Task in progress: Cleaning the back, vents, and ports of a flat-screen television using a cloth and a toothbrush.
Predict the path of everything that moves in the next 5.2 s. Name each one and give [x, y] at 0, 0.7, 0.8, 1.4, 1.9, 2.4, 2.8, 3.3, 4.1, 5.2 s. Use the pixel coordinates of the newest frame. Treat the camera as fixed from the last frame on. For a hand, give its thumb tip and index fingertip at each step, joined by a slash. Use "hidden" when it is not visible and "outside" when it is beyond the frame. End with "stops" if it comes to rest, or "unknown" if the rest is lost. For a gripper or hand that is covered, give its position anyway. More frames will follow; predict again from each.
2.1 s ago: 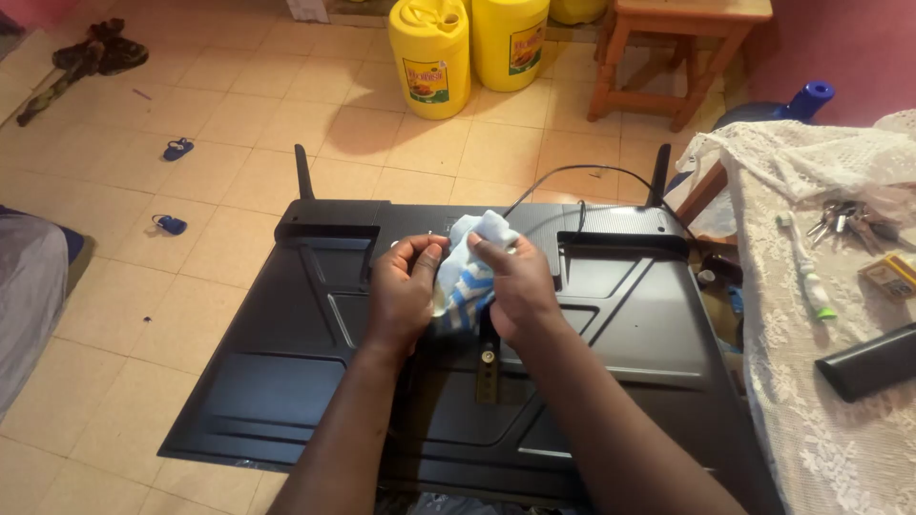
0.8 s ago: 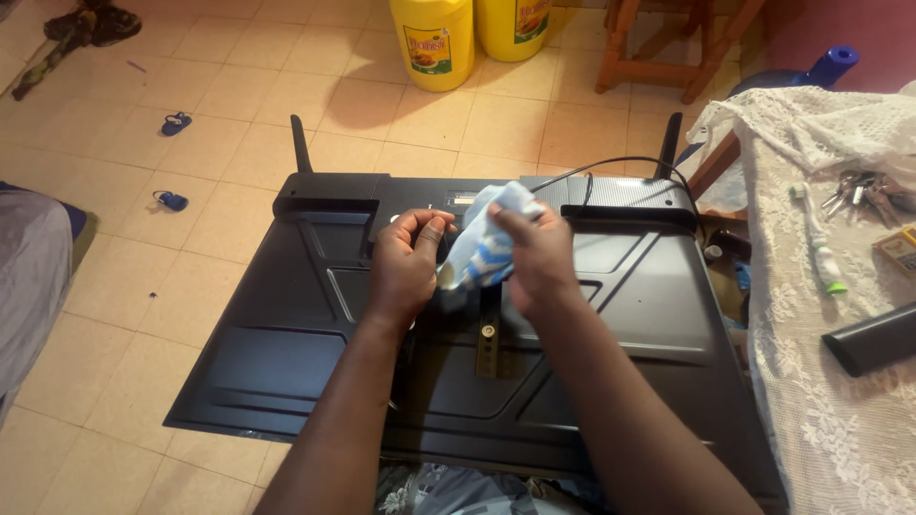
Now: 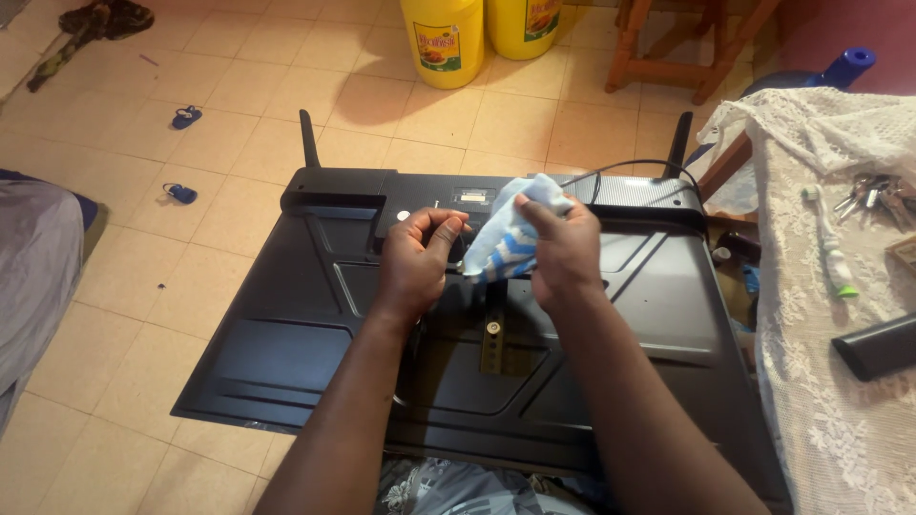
blue and white patterned cloth: [507, 232] [523, 230] [512, 234] [540, 228] [517, 236] [505, 242] [488, 251] [484, 256] [475, 263] [485, 260]
black power cord with plug: [580, 176] [598, 183] [587, 180] [618, 183] [479, 210] [467, 227] [449, 236] [437, 231] [440, 226] [446, 224]
left hand: [459, 220]/[466, 219] [467, 225]/[469, 226] [483, 244]/[479, 228] [469, 239]/[457, 220] [430, 224]/[409, 198] [433, 225]/[379, 180] [426, 209]/[412, 194] [453, 225]/[464, 233] [446, 224]/[455, 228] [466, 230]/[473, 236]
right hand: [522, 198]/[527, 190] [542, 198]/[544, 194] [529, 201]/[533, 194] [571, 189]/[569, 189] [540, 202]/[540, 199] [522, 207]/[523, 203] [501, 217]/[504, 210] [491, 219]/[496, 210] [481, 231]/[490, 220] [495, 224]/[499, 214]

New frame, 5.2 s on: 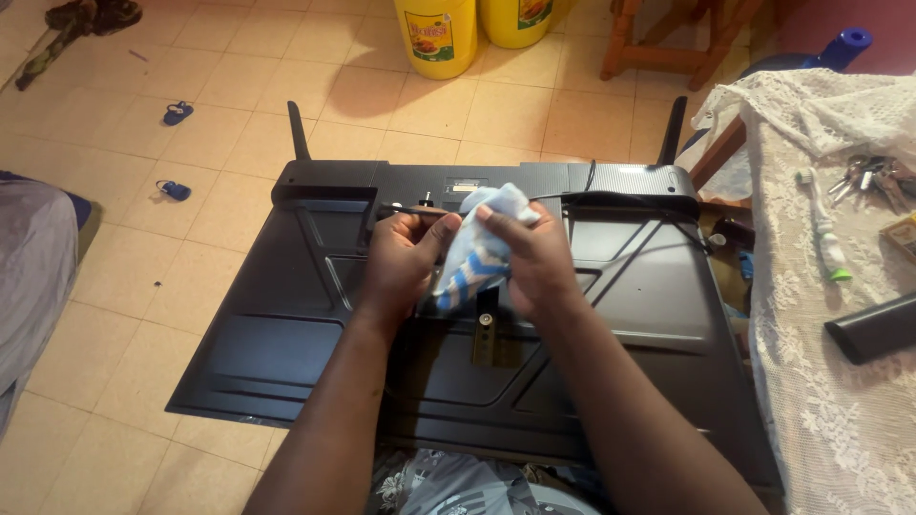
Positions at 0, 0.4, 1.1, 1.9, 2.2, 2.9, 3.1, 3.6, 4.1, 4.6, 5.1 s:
blue and white patterned cloth: [475, 249] [473, 249] [484, 242] [492, 240] [479, 250] [479, 251] [488, 245] [482, 249] [489, 245] [505, 235] [511, 232]
black power cord with plug: [435, 213] [431, 215] [441, 214] [455, 215] [443, 214] [444, 216] [451, 216] [444, 220] [454, 219] [461, 217] [466, 220]
right hand: [485, 212]/[488, 203] [481, 215]/[483, 206] [495, 207]/[499, 197] [507, 205]/[513, 191] [487, 217]/[495, 194] [487, 218]/[495, 199] [498, 212]/[503, 197] [492, 215]/[496, 200] [500, 211]/[502, 203] [522, 199]/[526, 190] [528, 198]/[531, 191]

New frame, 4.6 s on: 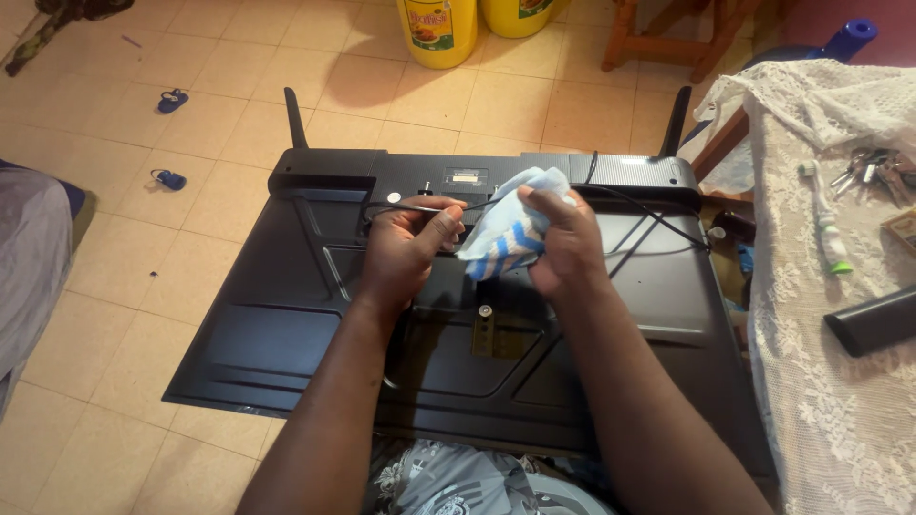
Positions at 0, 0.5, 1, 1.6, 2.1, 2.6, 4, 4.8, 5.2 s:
black power cord with plug: [464, 207] [469, 211] [469, 213] [472, 214] [472, 216] [473, 216] [468, 216] [445, 226] [460, 208]

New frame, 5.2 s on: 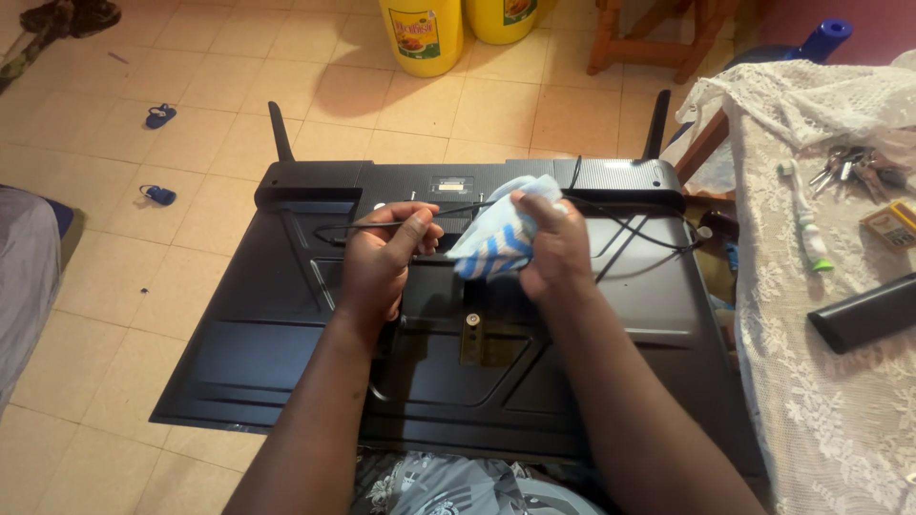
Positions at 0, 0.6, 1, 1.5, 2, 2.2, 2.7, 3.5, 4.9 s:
blue and white patterned cloth: [499, 230] [467, 251] [471, 246] [475, 245] [480, 244] [500, 223] [516, 226] [637, 195] [564, 159]
black power cord with plug: [442, 213] [422, 229] [437, 221] [438, 223] [447, 214] [448, 212] [459, 210] [513, 228] [500, 220]
left hand: [426, 216]/[435, 211] [447, 224]/[452, 234] [439, 221]/[453, 231] [444, 221]/[451, 238] [435, 210]/[447, 232] [435, 213]/[448, 233] [431, 211]/[446, 232] [455, 244]/[466, 254] [465, 242]/[472, 247]
right hand: [519, 194]/[518, 192] [469, 214]/[473, 200] [480, 209]/[482, 200] [483, 207]/[480, 190] [500, 202]/[490, 205] [524, 182]/[501, 184] [540, 183]/[526, 181] [678, 170]/[675, 167] [588, 128]/[599, 125]

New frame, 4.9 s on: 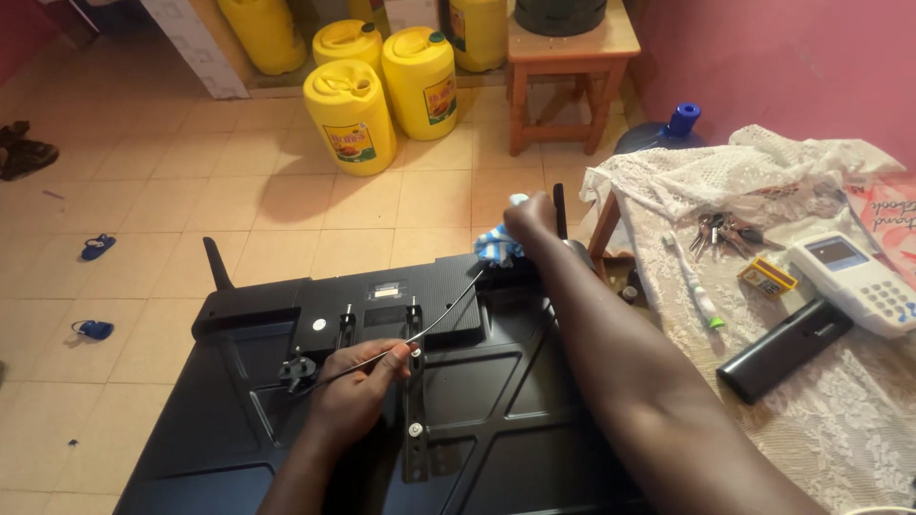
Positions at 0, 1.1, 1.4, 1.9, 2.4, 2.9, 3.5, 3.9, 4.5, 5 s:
blue and white patterned cloth: [499, 242] [498, 244] [500, 234] [462, 216] [450, 274] [409, 352] [409, 355] [452, 316] [459, 317] [481, 307]
black power cord with plug: [442, 313] [438, 309] [439, 304] [450, 321] [396, 321] [360, 359] [359, 357] [365, 356] [368, 351] [389, 343]
left hand: [402, 351]/[412, 351] [405, 347]/[412, 341] [395, 340]/[401, 327] [429, 371]/[416, 333] [396, 332]/[407, 311] [394, 348]/[412, 354] [391, 334]/[416, 345] [397, 335]/[408, 365] stops
right hand: [516, 212]/[526, 208] [508, 226]/[515, 229] [503, 226]/[514, 226] [462, 192]/[463, 188] [476, 239]/[500, 219] [413, 306]/[428, 294] [417, 311]/[416, 308] [463, 277]/[464, 268] [472, 274]/[468, 272] [489, 265]/[481, 270]

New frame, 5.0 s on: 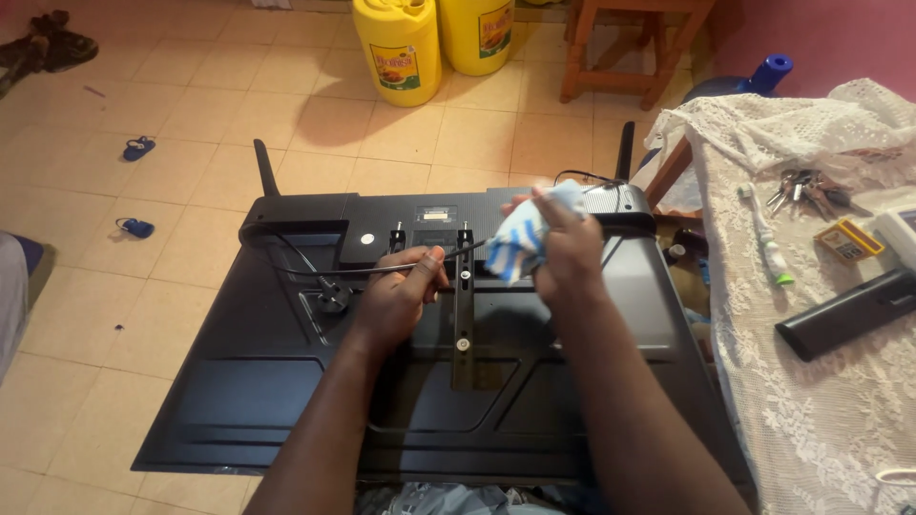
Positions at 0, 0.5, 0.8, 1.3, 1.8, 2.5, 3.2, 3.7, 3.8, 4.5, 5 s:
blue and white patterned cloth: [522, 233] [452, 280] [502, 248] [480, 263] [461, 278] [470, 263] [466, 275] [463, 279] [466, 277] [473, 271] [484, 267]
black power cord with plug: [429, 260] [401, 277] [405, 272] [402, 272] [405, 276] [404, 271] [408, 272] stops
left hand: [438, 251]/[442, 285] [438, 255]/[451, 269] [441, 257]/[444, 280] stops
right hand: [536, 191]/[526, 197] [459, 228]/[455, 236] [515, 205]/[509, 207] [485, 218]/[484, 220] [459, 236]/[462, 231] [475, 220]/[478, 221] [475, 225]/[477, 229] [478, 225]/[477, 228] [476, 226]/[477, 229] [482, 224]/[482, 228] [495, 219]/[496, 225]

